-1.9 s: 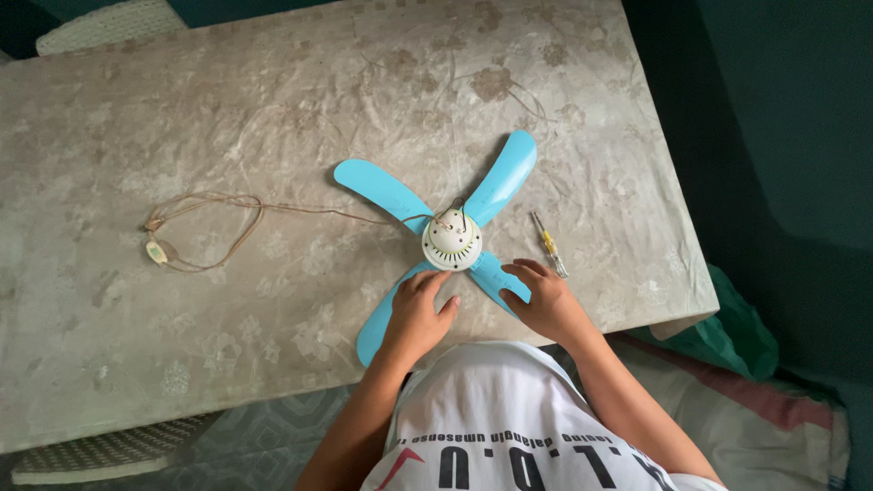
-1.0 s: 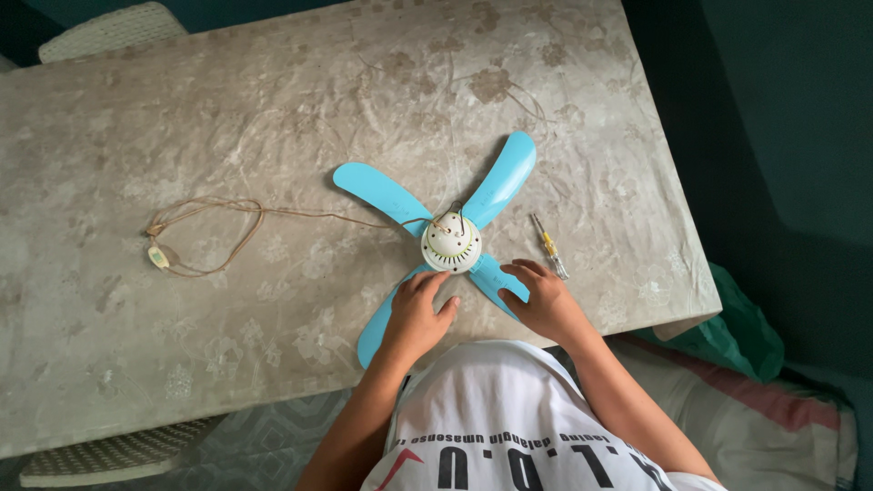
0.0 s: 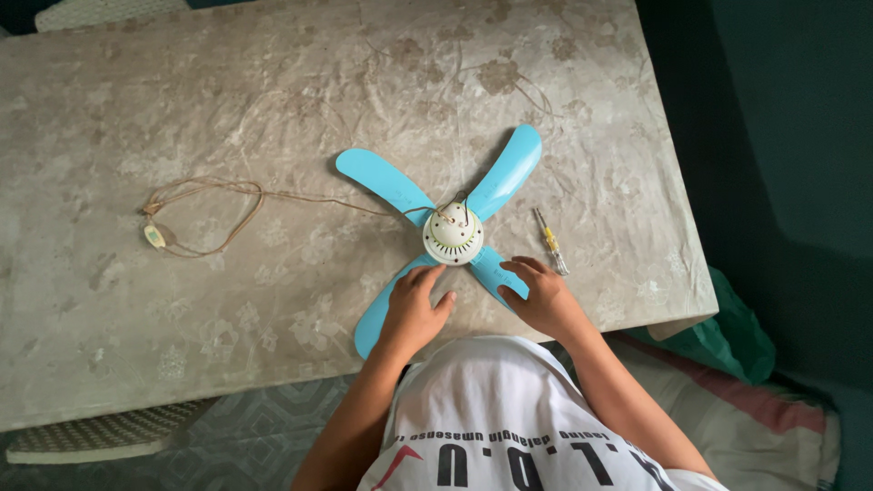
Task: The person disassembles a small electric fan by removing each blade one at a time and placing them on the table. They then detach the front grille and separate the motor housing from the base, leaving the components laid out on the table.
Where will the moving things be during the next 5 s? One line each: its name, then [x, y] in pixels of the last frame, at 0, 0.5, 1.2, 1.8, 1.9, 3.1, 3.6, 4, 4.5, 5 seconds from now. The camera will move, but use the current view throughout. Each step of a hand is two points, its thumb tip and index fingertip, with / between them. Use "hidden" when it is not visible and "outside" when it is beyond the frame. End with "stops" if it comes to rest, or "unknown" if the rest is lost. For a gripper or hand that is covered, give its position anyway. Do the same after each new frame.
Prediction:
white fan motor housing with cord: [453, 233] [460, 230] [441, 225] [412, 232] [408, 234] [405, 227] [407, 232] [413, 233] stops
light blue fan blade: [505, 282] [505, 282] [516, 302] [487, 298] [483, 300] [473, 294] [470, 298] [470, 311] [477, 306] [473, 312]
light blue fan blade: [507, 172] [507, 172] [511, 163] [491, 133] [491, 134] [473, 145] [467, 172] [478, 174] stops
light blue fan blade: [385, 181] [385, 181] [372, 162] [332, 154] [332, 155] [327, 157] [340, 178] [347, 169] [354, 170] [347, 173]
light blue fan blade: [382, 308] [382, 308] [363, 310] [338, 301] [335, 300] [327, 295] [332, 303] [330, 304] [334, 303] [339, 308]
left hand: [451, 295]/[441, 265] [465, 263]/[433, 222] [461, 226]/[422, 198] [442, 268]/[403, 193] [442, 269]/[404, 196] [428, 255]/[404, 196] [430, 260]/[410, 211] [433, 263]/[411, 211] [437, 257]/[398, 210] [440, 246]/[411, 213]
right hand: [501, 290]/[503, 263] [504, 276]/[504, 250] [470, 258]/[474, 251] [452, 253]/[455, 243] [449, 260]/[452, 246] [434, 255]/[440, 246] [435, 264]/[441, 250] [437, 265]/[443, 253] [454, 270]/[461, 261] [446, 271]/[450, 265]

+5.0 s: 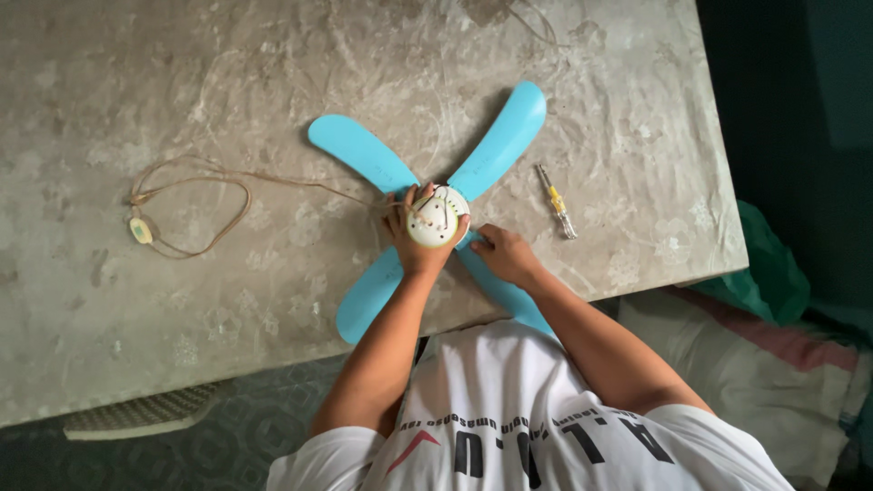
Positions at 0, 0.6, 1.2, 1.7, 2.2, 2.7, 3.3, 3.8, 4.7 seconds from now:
white fan motor housing with cord: [436, 217] [431, 216] [433, 213] [444, 205] [443, 200] [456, 213] [413, 225] [369, 241] [383, 272]
light blue fan blade: [507, 289] [502, 293] [538, 261] [566, 251] [593, 180] [615, 186] [591, 210] stops
light blue fan blade: [502, 139] [500, 141] [503, 137] [503, 137] [503, 137] [503, 137] [477, 155] [455, 187] [482, 264]
light blue fan blade: [362, 151] [360, 150] [366, 148] [374, 151] [374, 151] [374, 151] [347, 167] [329, 164] [389, 176]
light blue fan blade: [368, 293] [364, 293] [367, 288] [382, 287] [382, 287] [382, 287] [353, 306] [294, 298] [295, 274]
yellow and clear screwdriver: [557, 200] [557, 200] [557, 200] [557, 200] [557, 200] [557, 200] [510, 243] [508, 229] [547, 193]
left hand: [466, 220]/[433, 189] [462, 217]/[428, 187] [462, 216]/[428, 187] [470, 222]/[422, 182] [468, 264]/[445, 229] [478, 236]/[431, 217] [424, 228]/[400, 211] [382, 243]/[359, 224] [396, 281]/[367, 248]
right hand: [475, 246]/[478, 238] [472, 246]/[477, 237] [500, 228]/[508, 220] [564, 216]/[570, 193] [590, 149]/[599, 119] [596, 179]/[603, 156] [516, 257]/[506, 234] [503, 244]/[501, 215] [449, 276]/[451, 251]

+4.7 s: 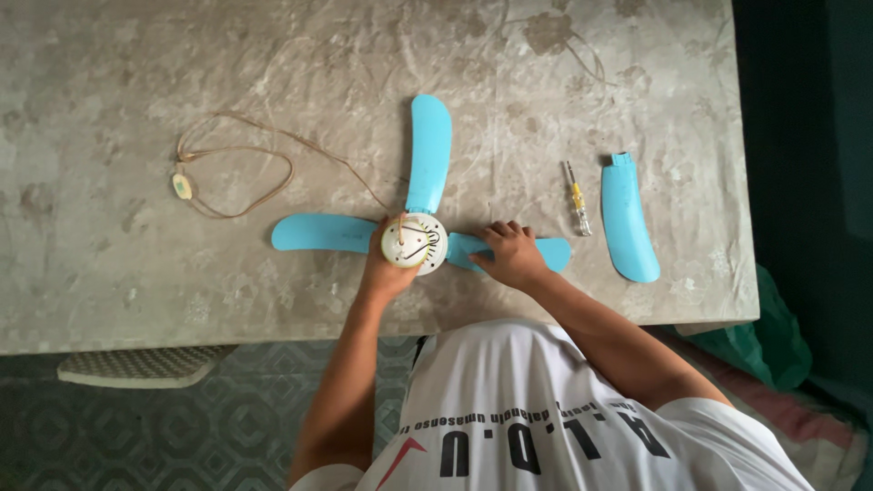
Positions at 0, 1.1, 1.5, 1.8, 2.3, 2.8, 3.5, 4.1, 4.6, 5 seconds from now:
white fan motor housing with cord: [413, 243] [417, 235] [413, 235] [410, 230] [408, 235] [407, 233] [416, 218] [418, 216] [415, 224] [397, 223]
light blue fan blade: [507, 254] [515, 262] [507, 261] [503, 256] [505, 257] [508, 255] [585, 221] [551, 206] [568, 183] [568, 183]
light blue fan blade: [430, 153] [449, 150] [450, 145] [445, 142] [450, 143] [451, 144] [452, 142] [450, 140] [449, 145] [356, 150]
light blue fan blade: [325, 233] [333, 215] [329, 205] [326, 204] [329, 199] [329, 201] [335, 193] [335, 192] [333, 200] [481, 180]
left hand: [422, 256]/[401, 217] [436, 231]/[408, 210] [429, 233]/[408, 213] [426, 227]/[401, 207] [423, 223]/[407, 209] [424, 226]/[396, 208] [436, 215]/[406, 194] [444, 236]/[398, 204] [431, 230]/[398, 206] [409, 231]/[396, 204]
right hand: [476, 258]/[481, 234] [466, 248]/[472, 237] [461, 249]/[468, 237] [461, 246]/[468, 235] [462, 251]/[468, 239] [467, 255]/[472, 241] [580, 199]/[602, 165] [532, 198]/[555, 164] [566, 206]/[588, 176] [511, 211]/[512, 182]

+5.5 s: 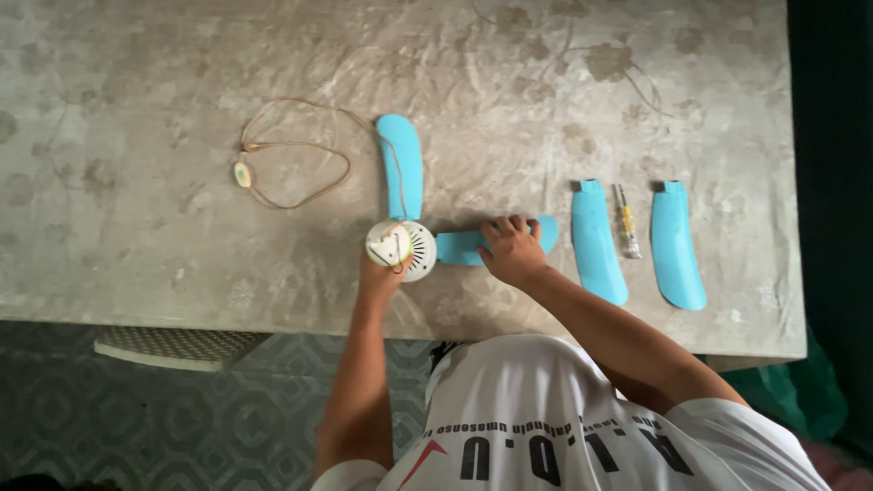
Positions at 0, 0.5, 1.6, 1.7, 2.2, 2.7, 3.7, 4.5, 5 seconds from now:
white fan motor housing with cord: [398, 248] [419, 226] [443, 223] [434, 215] [421, 217] [424, 211] [393, 227] [374, 235] [375, 229]
light blue fan blade: [402, 165] [461, 154] [507, 150] [496, 141] [483, 152] [476, 146] [487, 212] [472, 286] [470, 320]
light blue fan blade: [496, 243] [512, 274] [531, 291] [519, 309] [526, 280] [535, 223] [561, 238] stops
left hand: [411, 254]/[397, 227] [438, 230]/[412, 209] [462, 208]/[435, 200] [456, 204]/[427, 197] [443, 211]/[407, 197] [449, 210]/[397, 188] [405, 229]/[399, 212] [397, 222]/[375, 216] [391, 213]/[366, 207]
right hand: [482, 252]/[484, 228] [459, 250]/[467, 234] [485, 253]/[492, 241] [481, 264]/[488, 255] [534, 238]/[557, 216] [545, 197]/[564, 172] [538, 230]/[539, 207] [419, 254]/[426, 239] [427, 282]/[432, 268]

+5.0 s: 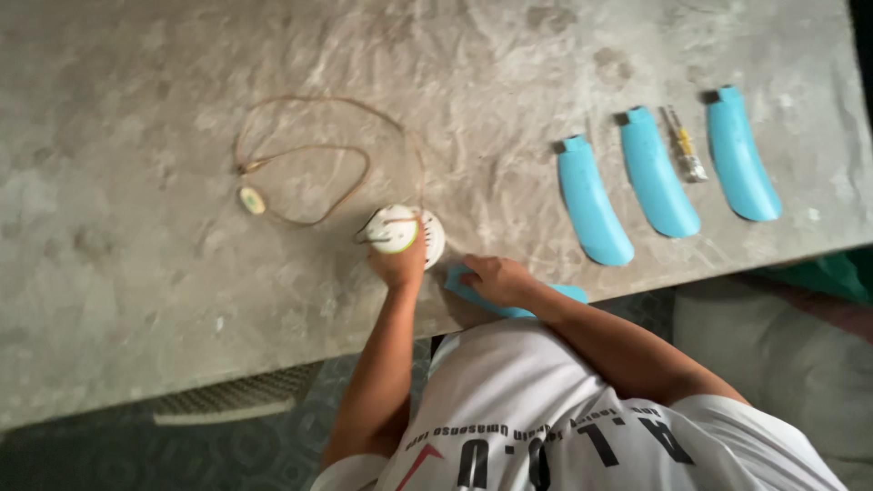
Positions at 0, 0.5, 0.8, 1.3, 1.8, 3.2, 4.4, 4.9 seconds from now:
white fan motor housing with cord: [405, 233] [405, 221] [415, 220] [409, 226] [422, 230] [434, 244] stops
light blue fan blade: [513, 297] [542, 223] [525, 205] stops
yellow and clear screwdriver: [683, 143] [683, 143] [683, 143] [705, 129] [690, 130] [471, 244] stops
left hand: [417, 214]/[391, 214] [421, 204]/[402, 203] [433, 212]/[402, 203] [428, 224]/[407, 215] [440, 226]/[399, 247] [438, 279]/[415, 225] stops
right hand: [466, 272]/[467, 257] [540, 186]/[544, 154] [527, 187]/[533, 153] [687, 165]/[707, 133] [675, 144]/[681, 125] [474, 245]/[472, 223] [475, 246]/[470, 226] [464, 244]/[465, 221]

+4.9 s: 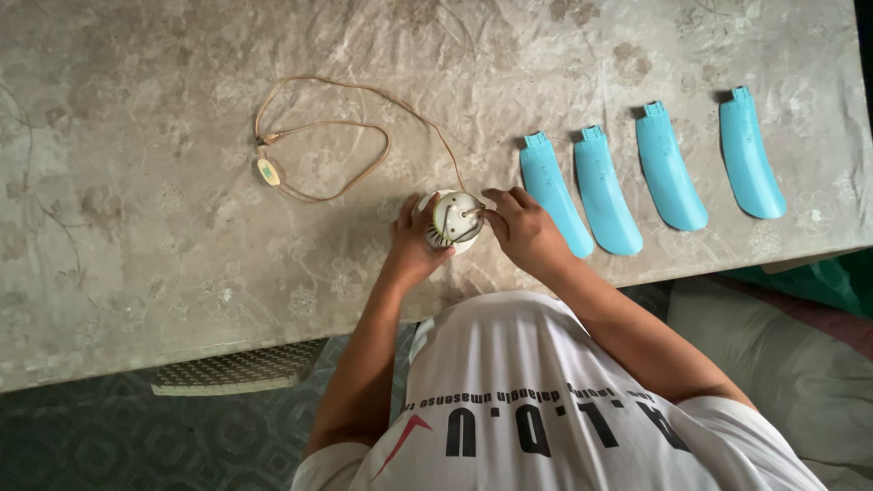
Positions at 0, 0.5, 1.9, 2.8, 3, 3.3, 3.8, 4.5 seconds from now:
left hand: [453, 253]/[434, 195] [451, 250]/[433, 195] [470, 229]/[477, 212] [473, 229]/[468, 216] [474, 226]/[465, 212] [470, 227]/[461, 214] [481, 269]/[469, 245] [481, 232]/[480, 228]
right hand: [483, 214]/[485, 192] [491, 218]/[485, 200] [490, 230]/[478, 217] [483, 230]/[471, 215] [475, 221]/[480, 207] [471, 227]/[482, 212] [491, 220]/[481, 204] [491, 230]/[470, 211]

